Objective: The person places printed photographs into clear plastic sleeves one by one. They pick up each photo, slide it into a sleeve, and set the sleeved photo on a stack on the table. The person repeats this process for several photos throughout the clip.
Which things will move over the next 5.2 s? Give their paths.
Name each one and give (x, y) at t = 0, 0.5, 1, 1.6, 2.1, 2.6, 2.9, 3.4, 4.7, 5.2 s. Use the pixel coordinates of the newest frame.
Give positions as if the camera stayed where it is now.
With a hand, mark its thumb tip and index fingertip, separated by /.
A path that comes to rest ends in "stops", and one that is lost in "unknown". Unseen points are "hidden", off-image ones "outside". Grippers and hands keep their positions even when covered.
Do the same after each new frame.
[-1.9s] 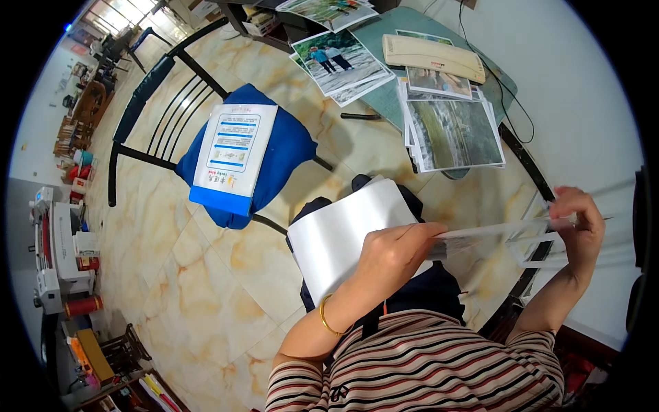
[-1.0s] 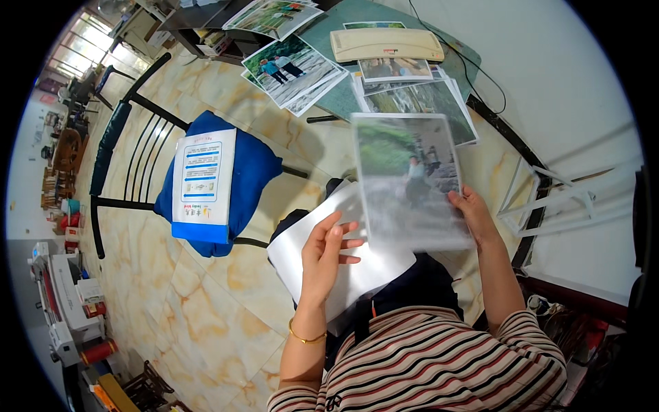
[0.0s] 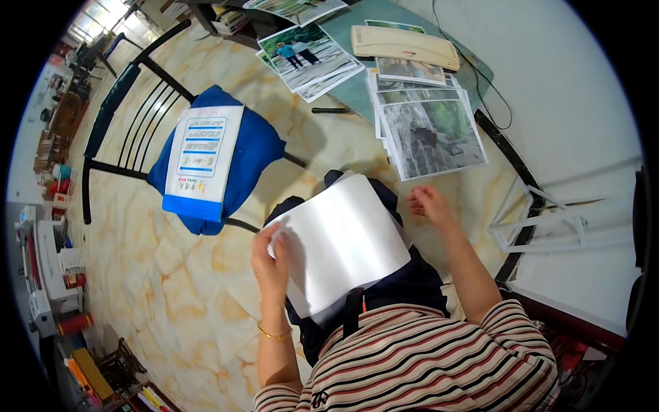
stack of plastic sleeves: (338, 245) (338, 245) (338, 245) (338, 245) (338, 245) (338, 245) (338, 245) (338, 245) (336, 241) (266, 240)
clear plastic sleeve: hidden hidden (333, 238) (330, 239) (330, 240) (327, 238) (327, 239) (330, 236) (337, 241) (287, 260)
left hand: (277, 237)/(275, 227) (371, 245)/(372, 228) (374, 243)/(370, 227) (369, 222)/(364, 218) (370, 224)/(367, 221) (367, 223)/(367, 221) (368, 221)/(369, 222) (356, 223)/(357, 225) (283, 277)/(279, 270) (265, 281)/(255, 275)
right hand: (416, 191)/(413, 190) (375, 198)/(376, 186) (368, 199)/(368, 189) (376, 228)/(366, 207) (378, 230)/(367, 207) (375, 233)/(367, 207) (374, 235)/(366, 209) (391, 199)/(385, 202) (386, 210)/(383, 202) (285, 175)/(272, 170)

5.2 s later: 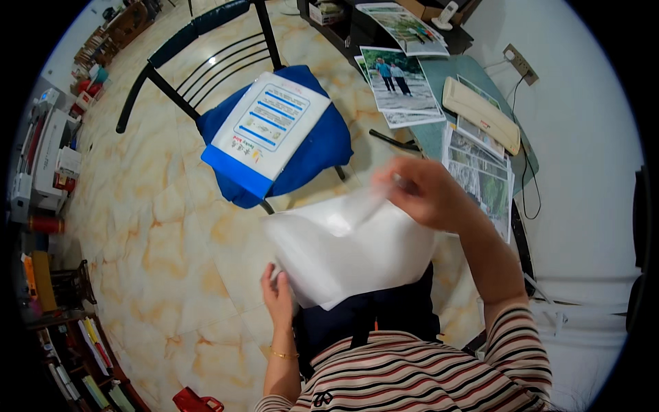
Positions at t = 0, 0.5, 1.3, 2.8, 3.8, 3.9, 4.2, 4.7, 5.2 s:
sleeved photo of a person on rocks: (484, 201) (484, 201) (484, 201) (485, 193) (481, 188) stops
stack of plastic sleeves: (350, 245) (268, 117) (267, 125) stops
clear plastic sleeve: (309, 263) (210, 187) (343, 205) (353, 266) (369, 260) (369, 259) (360, 257) (368, 237) (333, 280)
photo of a standing couple: (399, 80) (399, 80) (399, 80) (399, 80) (399, 80) (399, 80) (396, 81) (366, 125) (412, 215)
left hand: (281, 276)/(271, 265) (194, 232)/(189, 220) (188, 255)/(183, 236) (435, 208)/(435, 200) (347, 208)/(352, 195) (338, 212)/(342, 200) (305, 237)/(309, 228) (354, 218)/(339, 184) (428, 273)/(424, 257)
right hand: (390, 193)/(378, 182) (295, 79)/(298, 72) (451, 178)/(452, 161) (482, 218)/(478, 220) (415, 138)/(416, 131) (409, 132)/(411, 121) (378, 113)/(382, 101) (419, 170)/(413, 162) (438, 285)/(440, 253)

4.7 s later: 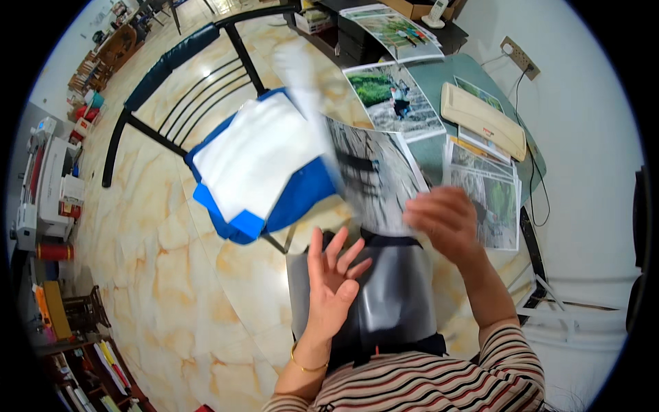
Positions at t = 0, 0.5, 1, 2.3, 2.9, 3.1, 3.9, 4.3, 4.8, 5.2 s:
clear plastic sleeve: (366, 294) (335, 325) (346, 296) (403, 306) (399, 300) stops
photo of a standing couple: (360, 165) (415, 258) (428, 297) (404, 298) (400, 304) stops
left hand: (350, 277)/(333, 236) (430, 317)/(426, 300) (284, 319)/(294, 319) (421, 353)/(427, 335) (331, 314)/(331, 319) stops
right hand: (420, 214)/(413, 207) (442, 323)/(445, 288) (444, 326)/(443, 318) (419, 335)/(423, 322) (420, 331)/(417, 322) stops

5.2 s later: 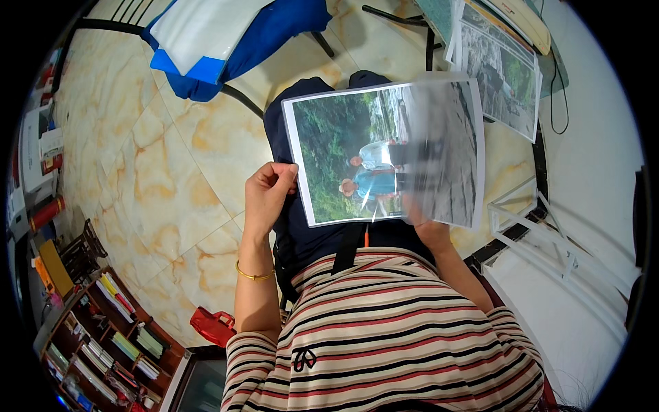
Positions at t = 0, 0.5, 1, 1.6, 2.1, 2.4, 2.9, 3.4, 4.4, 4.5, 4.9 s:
clear plastic sleeve: (384, 154) (384, 153) (382, 153) (382, 153) (349, 148) (347, 148) (351, 147) (351, 144) (346, 138) stops
photo of a standing couple: (384, 154) (384, 153) (382, 153) (382, 153) (349, 148) (347, 148) (351, 147) (351, 144) (346, 138) stops
left hand: (294, 167)/(295, 173) (293, 167)/(295, 173) (292, 167)/(294, 173) (300, 169)/(296, 176) (262, 168)/(266, 174) (252, 159)/(262, 165) (254, 148)/(266, 155) (293, 187)/(303, 178) (318, 229)/(316, 225) (312, 226)/(310, 222) (317, 230)/(312, 224)
right hand: (410, 202)/(408, 190) (411, 206)/(407, 190) (403, 203)/(407, 190) (416, 203)/(421, 189) (430, 182)/(428, 168) (430, 160)/(427, 155) (428, 121)/(424, 117) (421, 198)/(419, 187) (417, 188)/(422, 192) (415, 187)/(418, 192) (413, 184)/(419, 192)

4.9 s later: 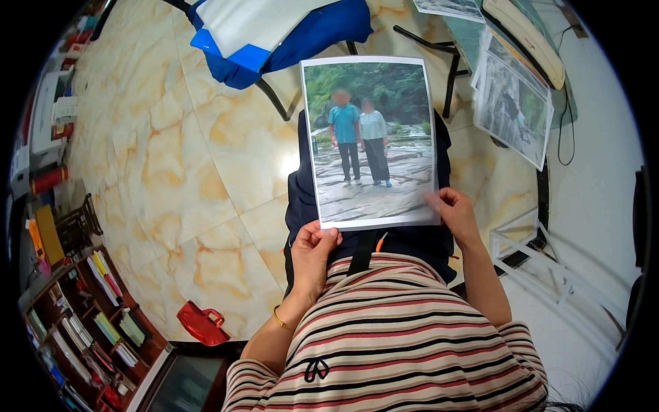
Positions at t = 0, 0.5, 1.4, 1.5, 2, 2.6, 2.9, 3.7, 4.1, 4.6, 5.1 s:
clear plastic sleeve: (371, 142) (372, 143) (371, 143) (371, 143) (368, 143) (366, 144) (361, 142) (365, 142) (363, 142) (359, 144) (395, 135)
photo of a standing couple: (371, 142) (372, 143) (371, 143) (371, 143) (368, 143) (366, 144) (361, 142) (365, 142) (363, 142) (359, 144) (395, 135)
left hand: (333, 230)/(328, 224) (331, 229)/(325, 223) (331, 230)/(325, 223) (331, 230)/(325, 223) (330, 229)/(324, 222) (324, 229)/(318, 224) (322, 230)/(318, 224) (327, 229)/(322, 220) (326, 230)/(320, 221) (268, 203)/(273, 205) (362, 38)/(346, 31)
right hand: (429, 197)/(433, 205) (429, 196)/(431, 203) (429, 195)/(430, 203) (429, 195)/(430, 203) (428, 194)/(432, 204) (422, 195)/(424, 202) (421, 194)/(421, 201) (424, 191)/(426, 199) (425, 192)/(426, 199) (405, 67)/(401, 76) (419, 49)/(412, 37)

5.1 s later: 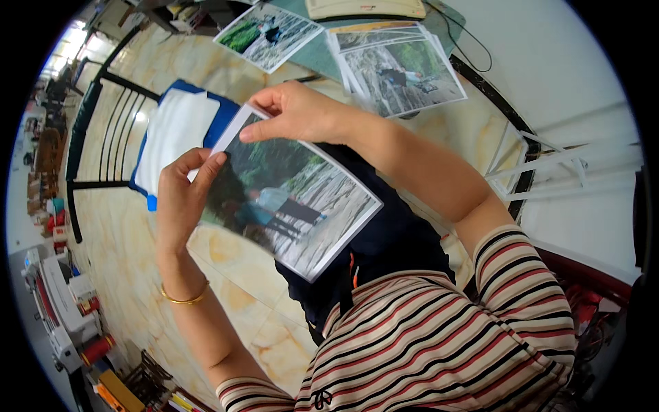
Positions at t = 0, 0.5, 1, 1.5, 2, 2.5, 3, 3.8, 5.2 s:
clear plastic sleeve: (283, 196) (194, 126) (279, 108) (299, 128) (274, 105) (362, 78) (394, 61) (392, 56) (389, 49)
photo of a standing couple: (283, 196) (194, 126) (279, 108) (299, 128) (274, 105) (362, 78) (394, 61) (392, 56) (389, 49)
left hand: (219, 159)/(213, 158) (98, 166)/(96, 156) (139, 238)/(96, 192) (285, 246)/(289, 245) (274, 197)/(279, 194) (285, 185)/(278, 173) (288, 193)/(282, 183) (285, 193)/(280, 184) unknown
right hand: (247, 138)/(245, 128) (319, 130)/(314, 90) (357, 61)/(360, 51) (359, 72)/(354, 70) (350, 143)/(342, 139) (380, 129)/(378, 127) (405, 97)/(406, 98) (405, 89)/(404, 90) (397, 73)/(397, 73)

